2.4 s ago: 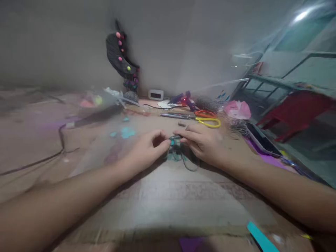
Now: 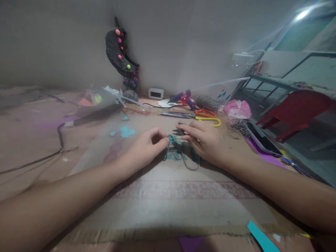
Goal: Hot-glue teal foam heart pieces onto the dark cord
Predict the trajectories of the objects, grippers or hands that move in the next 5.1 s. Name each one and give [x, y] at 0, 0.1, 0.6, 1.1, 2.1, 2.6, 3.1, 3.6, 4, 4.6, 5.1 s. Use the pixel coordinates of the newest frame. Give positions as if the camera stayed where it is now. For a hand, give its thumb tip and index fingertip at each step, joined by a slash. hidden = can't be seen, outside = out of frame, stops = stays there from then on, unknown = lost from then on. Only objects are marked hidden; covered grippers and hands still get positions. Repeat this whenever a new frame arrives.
pink thread snips: [181, 132] [181, 132] [179, 135] [179, 136] [178, 135] [179, 135] [179, 135] [180, 133] [181, 133] [176, 126] [176, 126]
left hand: [169, 139]/[166, 145] [169, 139]/[166, 145] [169, 140]/[167, 145] [168, 141]/[167, 145] [169, 139]/[166, 145] [168, 140]/[166, 145] [169, 140]/[167, 145] [169, 139]/[166, 145] [169, 136]/[164, 142] [173, 136]/[169, 142] [177, 144]/[174, 146]
right hand: [183, 135]/[177, 128] [183, 136]/[177, 128] [182, 137]/[176, 131] [181, 138]/[177, 132] [182, 136]/[177, 131] [182, 136]/[177, 132] [181, 137]/[176, 132] [183, 135]/[177, 129] [183, 135]/[177, 131] [178, 133]/[177, 136] [176, 134]/[180, 140]

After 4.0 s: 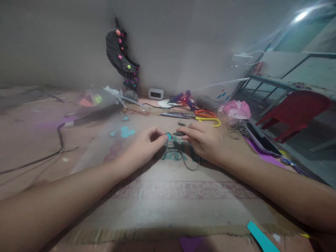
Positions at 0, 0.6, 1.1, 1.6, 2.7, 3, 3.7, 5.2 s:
teal foam heart piece: [169, 136] [172, 137] [175, 136] [176, 135] [174, 139] stops
pink thread snips: [181, 134] [178, 126] stops
left hand: [169, 137]/[164, 142] [173, 136]/[169, 142] [177, 144]/[174, 147] [169, 135]/[165, 143] [172, 139]/[171, 144] [172, 141]/[169, 146] [175, 140]/[171, 147] [174, 141]/[170, 141]
right hand: [183, 135]/[177, 132] [178, 134]/[177, 136] [176, 134]/[180, 141] [177, 134]/[180, 140] [174, 141]/[176, 147] [175, 140]/[174, 144] stops

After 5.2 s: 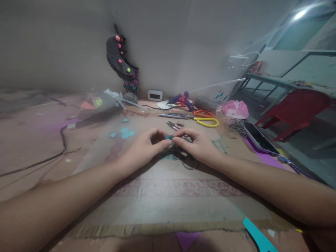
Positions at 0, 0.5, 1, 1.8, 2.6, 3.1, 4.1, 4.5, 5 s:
blue hot glue gun: [181, 99] [181, 99] [181, 99] [181, 99] [181, 99] [182, 99] [203, 123] [202, 136] [201, 136]
left hand: [171, 141]/[168, 141] [170, 141]/[168, 142] [169, 140]/[166, 142] [169, 136]/[165, 139] [170, 137]/[166, 142] [168, 137]/[166, 141] stops
right hand: [173, 139]/[173, 142] [174, 139]/[173, 140] [167, 147]/[168, 147] [172, 137]/[172, 141] [186, 120]/[184, 119] [183, 106]/[185, 101] [196, 132]/[195, 135] [195, 141]/[193, 144] [193, 141]/[196, 143]

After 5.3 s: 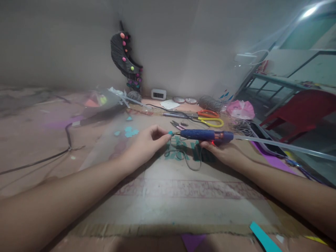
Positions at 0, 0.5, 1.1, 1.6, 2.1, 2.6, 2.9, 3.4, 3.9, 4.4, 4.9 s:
blue hot glue gun: [205, 136] [206, 136] [205, 136] [206, 135] [223, 111] [195, 96] [184, 98] stops
right hand: [198, 142]/[203, 147] [198, 142]/[201, 146] [198, 141]/[198, 142] [199, 140]/[202, 145] [220, 114]/[207, 126] [192, 101]/[192, 107] [182, 102]/[184, 105] [184, 107]/[188, 104] [176, 132]/[172, 129] [175, 134]/[174, 136] [178, 132]/[178, 134]

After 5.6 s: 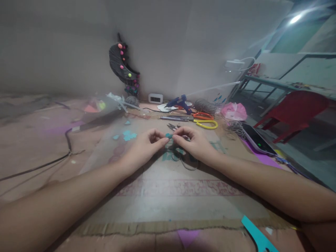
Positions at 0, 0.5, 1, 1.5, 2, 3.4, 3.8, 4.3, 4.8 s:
pink thread snips: [174, 128] [174, 128] [174, 128] [174, 128] [174, 128] [179, 124] [188, 132] [187, 134] [185, 139]
left hand: [170, 139]/[166, 141] [170, 140]/[167, 144] [172, 142]/[170, 144] [170, 140]/[168, 145] [170, 142]/[169, 147] [170, 142]/[168, 147] stops
right hand: [173, 136]/[173, 139] [172, 137]/[171, 137] [173, 137]/[173, 139] [172, 137]/[173, 138] [173, 138]/[174, 141] [187, 126]/[179, 123] [190, 131]/[183, 130] [189, 136]/[178, 133] [187, 142]/[179, 136]

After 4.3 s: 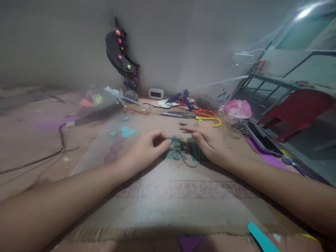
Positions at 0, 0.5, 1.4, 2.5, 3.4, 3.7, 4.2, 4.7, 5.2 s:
pink thread snips: [190, 132] [187, 137] [184, 140] [186, 136] [184, 139] [184, 139] [186, 129] [179, 133] [179, 133]
right hand: [192, 133]/[180, 130] [190, 140]/[181, 133] [185, 143]/[180, 138] [189, 137]/[182, 134] [187, 143]/[181, 137] [186, 143]/[182, 138] [189, 130]/[183, 123] [177, 140]/[176, 141] [178, 139]/[178, 143]

